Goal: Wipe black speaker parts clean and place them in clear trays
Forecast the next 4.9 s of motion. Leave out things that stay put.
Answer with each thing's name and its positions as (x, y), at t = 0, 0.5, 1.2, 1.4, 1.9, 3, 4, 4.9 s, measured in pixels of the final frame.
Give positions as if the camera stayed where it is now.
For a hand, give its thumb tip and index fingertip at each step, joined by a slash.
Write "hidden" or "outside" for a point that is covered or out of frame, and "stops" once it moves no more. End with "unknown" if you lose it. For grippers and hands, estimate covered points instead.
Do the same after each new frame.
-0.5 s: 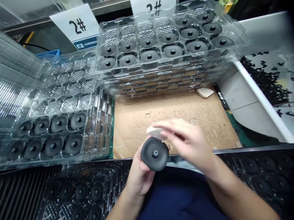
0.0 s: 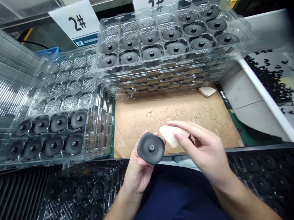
black speaker cone part: (151, 148) (153, 149) (157, 151) (157, 151) (167, 152) (167, 157) (166, 156) (169, 157)
white triangular sponge: (172, 135) (144, 159) (168, 129) stops
right hand: (170, 138)/(161, 131) (158, 162)/(143, 158) (177, 133)/(170, 127) (178, 142)/(169, 141) (182, 146)/(176, 144) (183, 160)/(180, 158) (179, 159)/(182, 162) (181, 159)/(186, 163)

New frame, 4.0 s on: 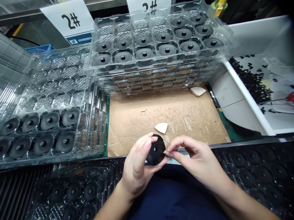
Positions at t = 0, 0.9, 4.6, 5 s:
black speaker cone part: hidden hidden (187, 115) (169, 161)
right hand: (168, 153)/(170, 155) (170, 153)/(174, 156) (192, 123)/(172, 108) (172, 153)/(156, 157)

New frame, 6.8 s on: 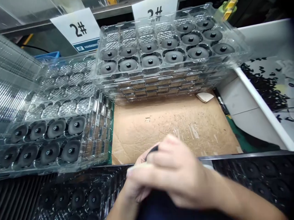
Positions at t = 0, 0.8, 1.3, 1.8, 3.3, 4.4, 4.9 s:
black speaker cone part: (152, 153) (164, 148) (173, 161) (169, 180) (150, 151) (160, 166) (165, 170)
white triangular sponge: hidden (174, 162) (195, 162) hidden (150, 169) (165, 160) (171, 155)
left hand: (149, 170)/(159, 147) (168, 154)/(163, 135) (176, 170)/(168, 142) (172, 178)/(170, 153) (153, 158)/(147, 138) (149, 173)/(161, 146) (162, 178)/(170, 155)
right hand: (156, 162)/(140, 162) (178, 161)/(162, 157) (195, 164)/(179, 160) (175, 161)/(157, 161) (154, 168)/(140, 161) (173, 149)/(166, 145) (169, 155)/(154, 160)

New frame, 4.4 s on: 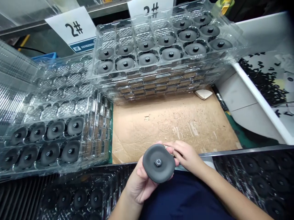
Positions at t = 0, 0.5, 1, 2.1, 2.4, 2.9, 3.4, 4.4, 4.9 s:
black speaker cone part: (158, 163) (163, 167) hidden (151, 159) (154, 159) (160, 160) (160, 171) (154, 159) (161, 160)
white triangular sponge: (160, 156) (166, 152) hidden (150, 173) (153, 149) (177, 142) (174, 150) (162, 180) (166, 149)
left hand: (147, 170)/(159, 144) (161, 175)/(169, 152) (154, 168)/(156, 143) (147, 168)/(152, 140) (147, 162)/(153, 140) (147, 169)/(158, 141) (156, 163)/(161, 140) (157, 168)/(154, 141) (154, 169)/(159, 141)
right hand: (173, 146)/(165, 143) (167, 152)/(153, 157) (162, 167)/(143, 170) (159, 173)/(145, 171) (174, 146)/(156, 151) (179, 142)/(172, 137) (169, 162)/(148, 159) (163, 172)/(148, 168) (177, 157)/(163, 153)

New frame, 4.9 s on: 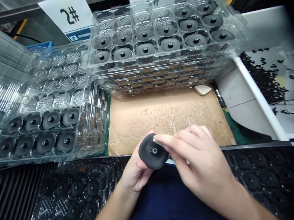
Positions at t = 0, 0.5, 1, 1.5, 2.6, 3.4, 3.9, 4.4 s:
black speaker cone part: (154, 152) (146, 153) (138, 154) (153, 153) (178, 165) (51, 100) hidden hidden
white triangular sponge: (158, 141) (137, 139) (158, 133) stops
right hand: (168, 148)/(155, 144) (150, 141)/(136, 139) (161, 133)/(156, 128) (169, 150)/(163, 141) (193, 173)/(185, 167) (183, 130)/(177, 130) (261, 112)/(254, 99) (237, 59)/(240, 52)

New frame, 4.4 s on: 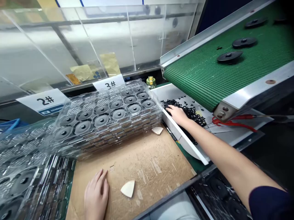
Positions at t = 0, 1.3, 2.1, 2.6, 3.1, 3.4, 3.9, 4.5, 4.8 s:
black speaker cone part: hidden outside outside outside outside (106, 212) (100, 217) outside outside
white triangular sponge: (128, 188) (128, 188) outside (91, 214) (105, 189) (102, 205) outside outside (116, 189)
left hand: (106, 180)/(106, 171) outside/(85, 217) outside/(93, 209) outside/(105, 205) unknown
right hand: (166, 112)/(167, 107) (125, 205)/(119, 189) outside outside (109, 199)/(101, 197) (136, 197)/(131, 195) outside outside (119, 190)/(110, 192)

